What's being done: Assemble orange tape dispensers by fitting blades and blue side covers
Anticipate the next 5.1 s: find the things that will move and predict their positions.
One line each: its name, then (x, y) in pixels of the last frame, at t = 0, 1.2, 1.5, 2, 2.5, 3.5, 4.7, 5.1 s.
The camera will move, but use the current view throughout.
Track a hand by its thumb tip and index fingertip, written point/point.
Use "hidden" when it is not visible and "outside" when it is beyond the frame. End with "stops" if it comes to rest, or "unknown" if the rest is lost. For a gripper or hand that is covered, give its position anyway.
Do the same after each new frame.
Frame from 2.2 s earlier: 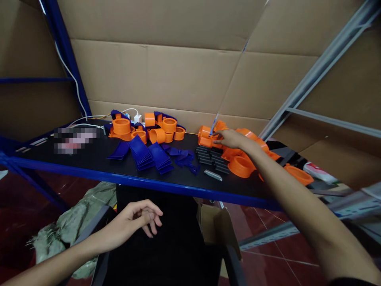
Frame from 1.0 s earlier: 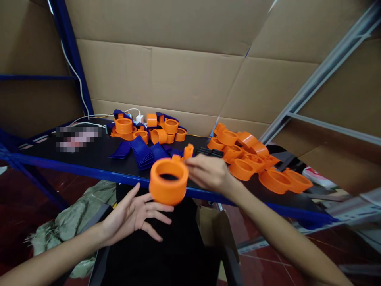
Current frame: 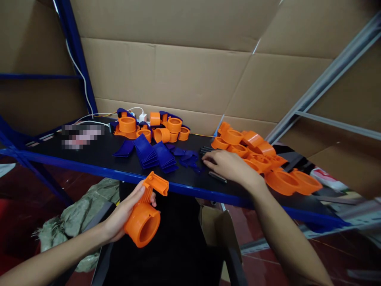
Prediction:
orange tape dispenser body: (145, 215) (154, 236) (157, 243) (156, 247) (152, 242) (165, 241) stops
serrated metal blade: hidden (213, 174) (176, 195) (170, 196) (166, 192) (162, 190) (160, 190) (158, 191)
black roller: hidden hidden hidden hidden hidden (184, 183) (159, 196) (157, 197)
left hand: (145, 186)/(155, 184) (159, 200)/(163, 194) (164, 209)/(164, 199) (164, 210)/(168, 199) (160, 201)/(164, 197) (162, 204)/(162, 197) (162, 210)/(163, 189) (161, 209)/(164, 195)
right hand: (206, 161)/(204, 160) (217, 177)/(215, 179) (181, 200)/(183, 198) (175, 187)/(176, 183) (200, 164)/(199, 161) (191, 183)/(180, 175) (170, 198)/(165, 196) (170, 200)/(164, 202)

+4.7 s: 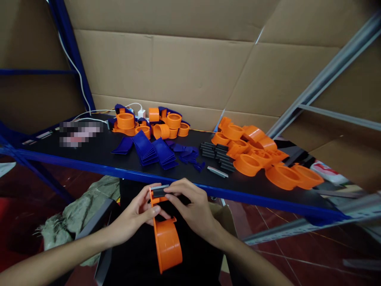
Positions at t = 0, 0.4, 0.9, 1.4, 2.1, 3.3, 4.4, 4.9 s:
orange tape dispenser body: (166, 237) (164, 238) (135, 234) (137, 238) (136, 242) (133, 245) (140, 255) (166, 255)
serrated metal blade: (160, 187) (158, 188) (145, 181) (148, 183) (149, 185) (149, 191) (151, 200) (158, 195)
black roller: (158, 192) (157, 193) (146, 185) (150, 188) (149, 190) (149, 195) (150, 206) (159, 203)
small blue side cover: hidden (199, 166) (193, 177) (186, 189) (164, 194) (157, 203) (159, 216) (171, 206)
left hand: (161, 206)/(163, 185) (161, 206)/(164, 191) (147, 183)/(155, 195) (150, 188)/(157, 197) (151, 189)/(155, 191) (153, 194)/(152, 201) (159, 213)/(158, 204) (148, 200)/(164, 183)
right hand: (170, 195)/(164, 192) (169, 197)/(163, 198) (198, 171)/(196, 164) (189, 189)/(181, 186) (169, 197)/(160, 180) (160, 214)/(156, 192) (165, 220)/(162, 209) (170, 214)/(169, 198)

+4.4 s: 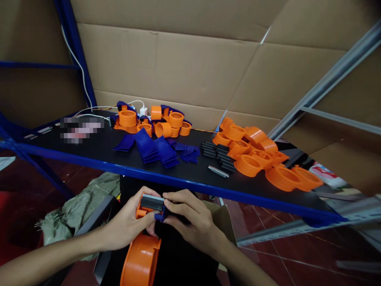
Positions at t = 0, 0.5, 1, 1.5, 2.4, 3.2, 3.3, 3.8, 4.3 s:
orange tape dispenser body: (142, 250) (166, 251) (155, 229) (160, 240) (150, 216) (145, 218) (146, 217) (153, 213) (148, 213)
serrated metal blade: (153, 197) (160, 192) (150, 188) (139, 182) hidden hidden hidden hidden (135, 211)
black roller: (152, 203) (161, 200) (154, 190) hidden hidden hidden hidden hidden hidden
small blue side cover: (161, 213) (174, 204) (162, 191) (127, 202) (131, 187) (132, 186) (132, 186) (133, 186) (137, 230)
blue rectangular flap: hidden hidden hidden hidden (161, 147) (153, 178) (153, 180) (159, 188) (164, 213)
left hand: (161, 210)/(159, 201) (151, 197)/(166, 181) (151, 195)/(154, 178) (122, 191)/(153, 178) (140, 187)/(145, 174) (135, 171)/(154, 176) (136, 170)/(155, 174) (144, 185)/(143, 172) (153, 237)/(156, 192)
right hand: (167, 217)/(165, 206) (171, 211)/(171, 195) (156, 232)/(157, 219) (163, 216)/(151, 218) (148, 141)/(155, 137) (171, 191)/(164, 189) (172, 196)/(165, 194) (175, 206)/(168, 203) (165, 207)/(166, 198)

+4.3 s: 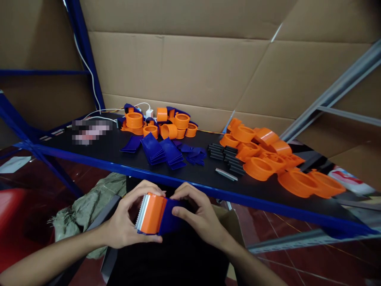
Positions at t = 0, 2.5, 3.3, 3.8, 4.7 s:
orange tape dispenser body: (154, 214) (207, 134) stops
orange tape dispenser body: (241, 131) (239, 127) (160, 217) (165, 232) (165, 238)
blue rectangular flap: (170, 216) (210, 126) stops
left hand: (159, 240)/(163, 194) (168, 205)/(176, 213) (157, 185)/(167, 181) (167, 200)/(172, 188) (169, 205)/(174, 195)
right hand: (172, 210)/(173, 201) (232, 123)/(237, 124) (213, 179)/(208, 171) (234, 177)/(234, 179) (231, 171)/(235, 177)

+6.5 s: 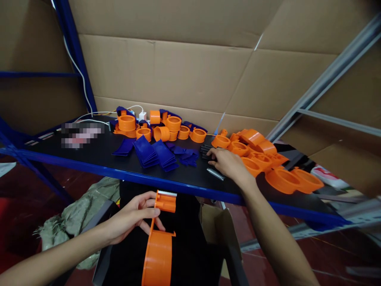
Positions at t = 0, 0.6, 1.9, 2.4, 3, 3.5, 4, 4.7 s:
orange tape dispenser body: (158, 246) (163, 241) (139, 234) (137, 237) (137, 240) (137, 241) (137, 242) (148, 247)
serrated metal blade: (167, 193) (162, 187) (153, 180) (153, 183) (155, 185) (156, 187) (157, 187) (153, 188)
black roller: (208, 157) (184, 181) (153, 186) (153, 189) (155, 191) (156, 193) (157, 193) (152, 194)
small blue side cover: hidden hidden (185, 167) (185, 167) (186, 168) (186, 171) (188, 175) (164, 196)
left hand: (161, 210)/(166, 199) (160, 205)/(163, 197) (150, 187)/(150, 196) (152, 188)/(151, 198) (154, 191)/(155, 197) (155, 192)/(156, 197) (156, 192)/(160, 194) (157, 198)/(161, 197)
right hand: (212, 160)/(208, 155) (191, 182)/(184, 175) (184, 174)/(182, 171) (184, 170)/(182, 159) (188, 170)/(189, 163) (182, 172)/(183, 163) (187, 179)/(185, 171) (162, 206)/(162, 183)

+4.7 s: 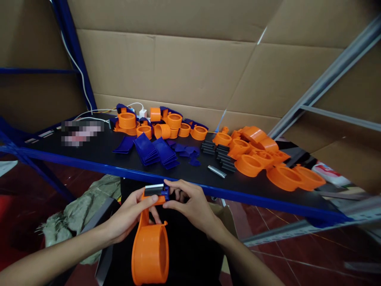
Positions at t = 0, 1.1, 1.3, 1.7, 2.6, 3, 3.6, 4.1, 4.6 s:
orange tape dispenser body: (149, 243) (142, 249) (146, 250) (147, 253) (164, 225) (167, 244) (158, 231) (158, 225) (158, 208)
serrated metal blade: (154, 186) (154, 191) (152, 192) (153, 198) (148, 189) (145, 184) (147, 186) (148, 186) hidden
black roller: (154, 191) (153, 196) (152, 199) (152, 205) (156, 190) hidden hidden hidden hidden
small blue side cover: (166, 193) (163, 202) (163, 204) (162, 212) (164, 191) (135, 201) (144, 201) (147, 199) (132, 181)
blue rectangular flap: hidden hidden hidden hidden hidden hidden (143, 145) (144, 144) (151, 172)
left hand: (159, 195)/(162, 195) (160, 202)/(160, 197) (161, 203)/(159, 201) (161, 207)/(159, 205) (154, 204)/(157, 180) (135, 197)/(163, 182) (150, 202)/(155, 187) (155, 200)/(157, 187) (139, 178)/(143, 174)
right hand: (163, 204)/(163, 181) (161, 213)/(161, 188) (162, 214)/(161, 189) (164, 215)/(161, 195) (165, 228)/(164, 219) (166, 223)/(159, 235) (182, 161)/(181, 154) (149, 141)/(153, 141) (170, 173)/(165, 174)

